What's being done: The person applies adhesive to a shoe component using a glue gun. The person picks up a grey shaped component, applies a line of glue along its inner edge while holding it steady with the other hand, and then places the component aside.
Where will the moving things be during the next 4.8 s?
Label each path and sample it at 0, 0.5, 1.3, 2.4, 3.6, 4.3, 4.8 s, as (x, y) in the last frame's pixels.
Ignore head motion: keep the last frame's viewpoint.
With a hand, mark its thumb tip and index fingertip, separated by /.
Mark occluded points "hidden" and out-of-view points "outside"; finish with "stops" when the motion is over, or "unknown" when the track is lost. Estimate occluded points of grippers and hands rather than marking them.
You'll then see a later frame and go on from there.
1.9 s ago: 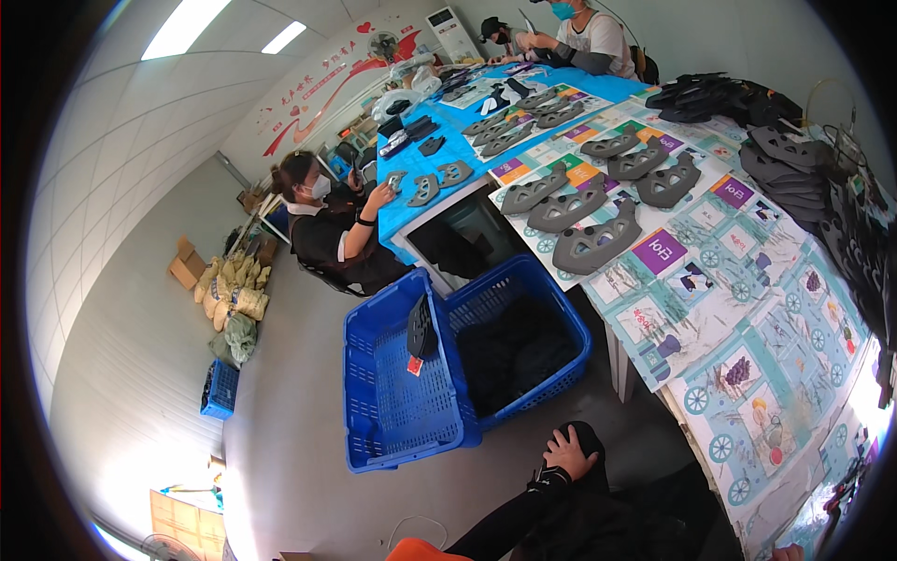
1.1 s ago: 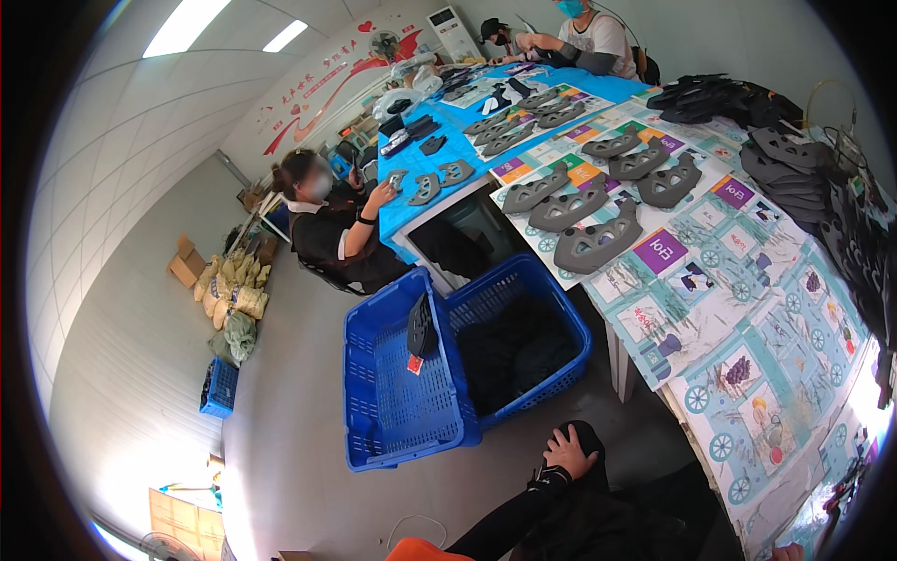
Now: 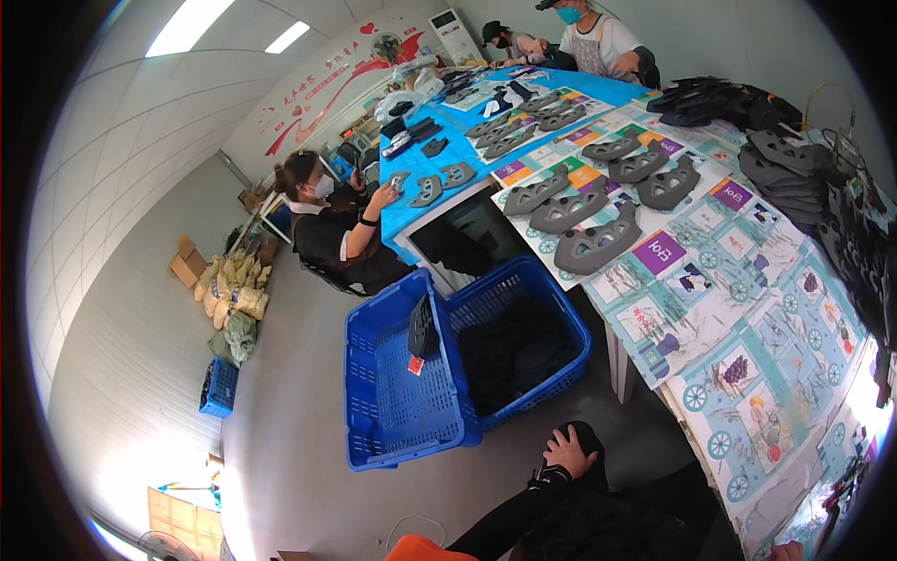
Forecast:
grey shoe component with cut-outs: hidden hidden hidden hidden (826, 398) (793, 420) (795, 421)
right hand: (785, 548)/(779, 545) (785, 548)/(779, 545) (763, 555)/(768, 553) unknown

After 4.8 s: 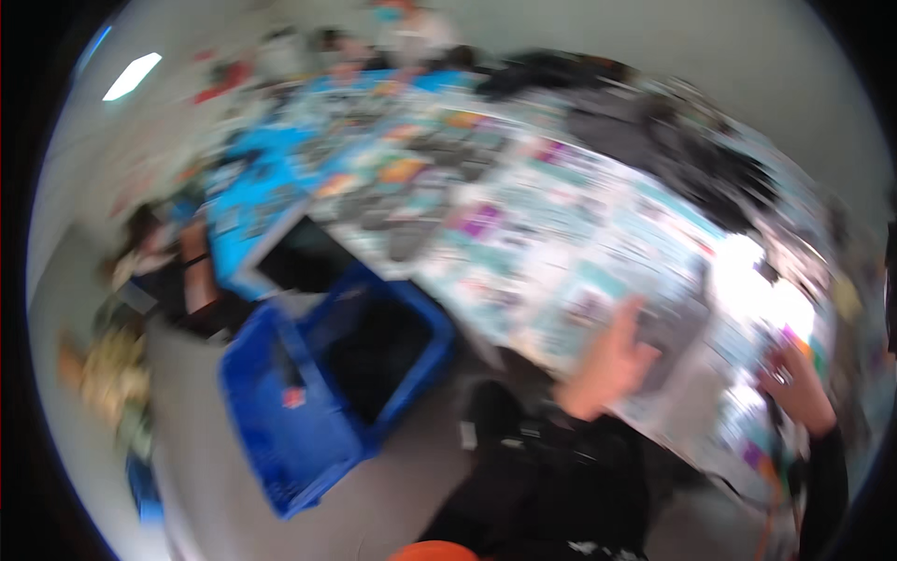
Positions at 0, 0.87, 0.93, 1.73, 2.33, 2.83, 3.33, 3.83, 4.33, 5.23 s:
grey shoe component with cut-outs: (673, 331) (662, 337) (663, 335) (656, 323) (656, 324) (655, 325) (654, 330) stops
black and red glue spray gun: (775, 376) (778, 337) (755, 336) (693, 333) (689, 336) (689, 339) (692, 354) (701, 365) (713, 355) (714, 353)
left hand: (650, 349)/(638, 297) (629, 338)/(625, 318) stops
right hand: (765, 386)/(772, 364) (776, 390)/(766, 358) (767, 400)/(744, 365) (692, 379)/(688, 363) (687, 379)/(686, 368) (687, 381)/(685, 370) (688, 396)/(688, 385) (697, 410)/(694, 396) (708, 396)/(708, 382) (719, 400)/(706, 372)

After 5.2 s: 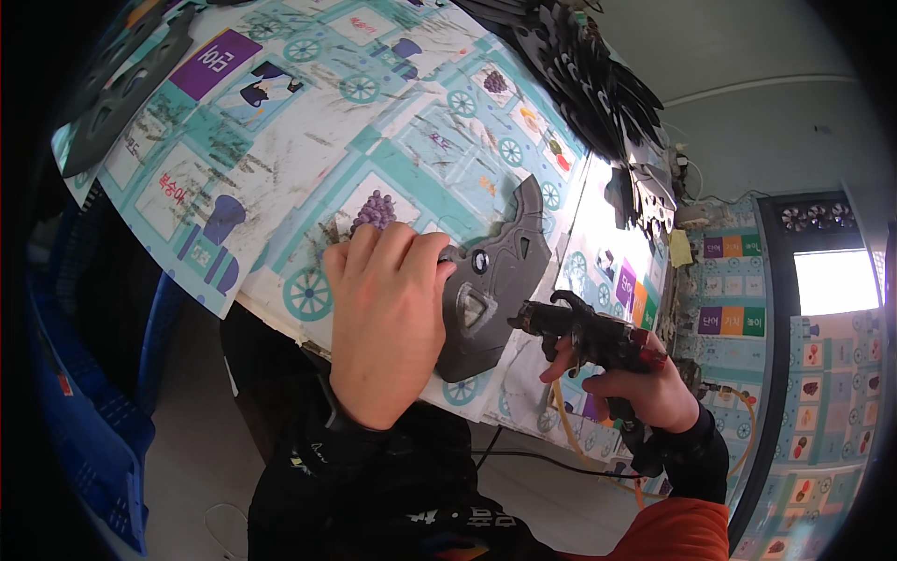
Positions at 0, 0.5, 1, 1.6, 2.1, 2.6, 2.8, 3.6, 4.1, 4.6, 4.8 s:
black and red glue spray gun: (600, 338) (595, 326) (602, 310) (611, 286) (613, 270) (609, 270) (608, 280) (604, 291) (601, 305) (595, 330) (592, 324)
right hand: (588, 387)/(565, 341) (585, 371)/(566, 338) (587, 357)/(576, 330) (593, 330)/(588, 323) (601, 310)/(591, 292) (592, 307)/(583, 287) (591, 320)/(582, 302) (587, 337)/(575, 310) (581, 352)/(569, 321) (574, 377)/(563, 341) (567, 372)/(554, 334)

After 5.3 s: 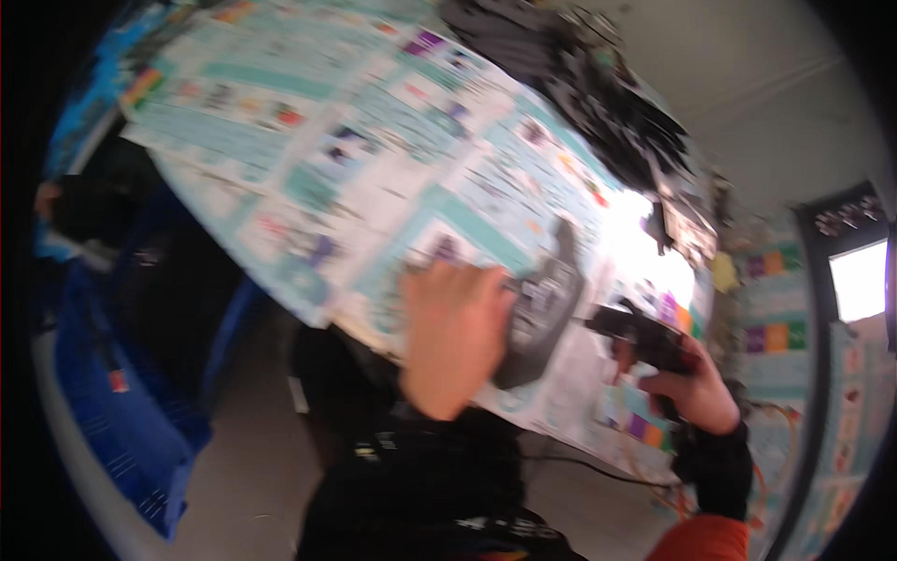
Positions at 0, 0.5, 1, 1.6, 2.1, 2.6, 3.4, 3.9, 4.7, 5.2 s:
grey shoe component with cut-outs: (544, 306) (555, 284) (530, 295) (530, 295) (530, 295) (530, 295) (530, 295) (530, 295) (530, 295) (536, 262)
black and red glue spray gun: (648, 339) (663, 310) (666, 333) stops
black smartphone: hidden hidden hidden (51, 348) (188, 413) (231, 391) (316, 349) (323, 217) (327, 225) (327, 225)
left hand: (505, 299)/(501, 280) (513, 285)/(501, 252) unknown
right hand: (641, 388)/(630, 339) (678, 334)/(695, 297) (600, 434)/(597, 411) (516, 474)/(499, 462) (453, 504)/(432, 494) (464, 510)/(438, 503) (504, 496)/(486, 482) (539, 502)/(535, 494) (616, 407)/(620, 396) (627, 424)/(633, 409)

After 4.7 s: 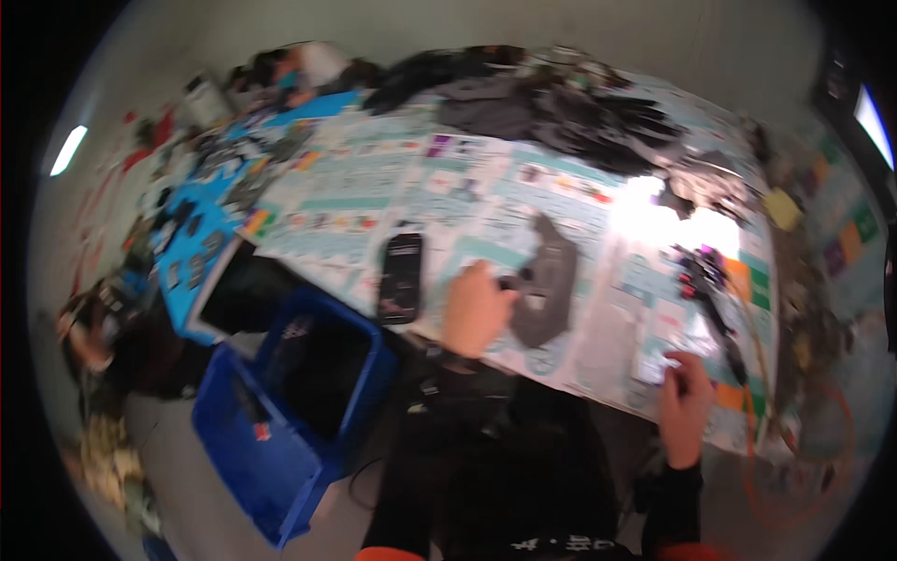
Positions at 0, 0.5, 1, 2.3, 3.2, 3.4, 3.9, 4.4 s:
grey shoe component with cut-outs: (544, 286) (506, 253) (279, 369) (305, 245) (283, 220) stops
black smartphone: (401, 278) (401, 278) (401, 278) (401, 278) (415, 279) (389, 250) (477, 45) (542, 79)
left hand: (514, 295)/(492, 278) (457, 283)/(455, 268) (262, 394)/(262, 383) (286, 259)/(278, 260) (312, 288)/(320, 294) (353, 269)/(367, 269) (449, 40)/(499, 65) (512, 64)/(534, 74)
right hand: (671, 371)/(670, 358) (680, 383)/(680, 364) outside (439, 337)/(441, 326) (398, 334)/(462, 291) (393, 310)/(436, 275) (476, 103)/(529, 64) (687, 201)/(692, 201)

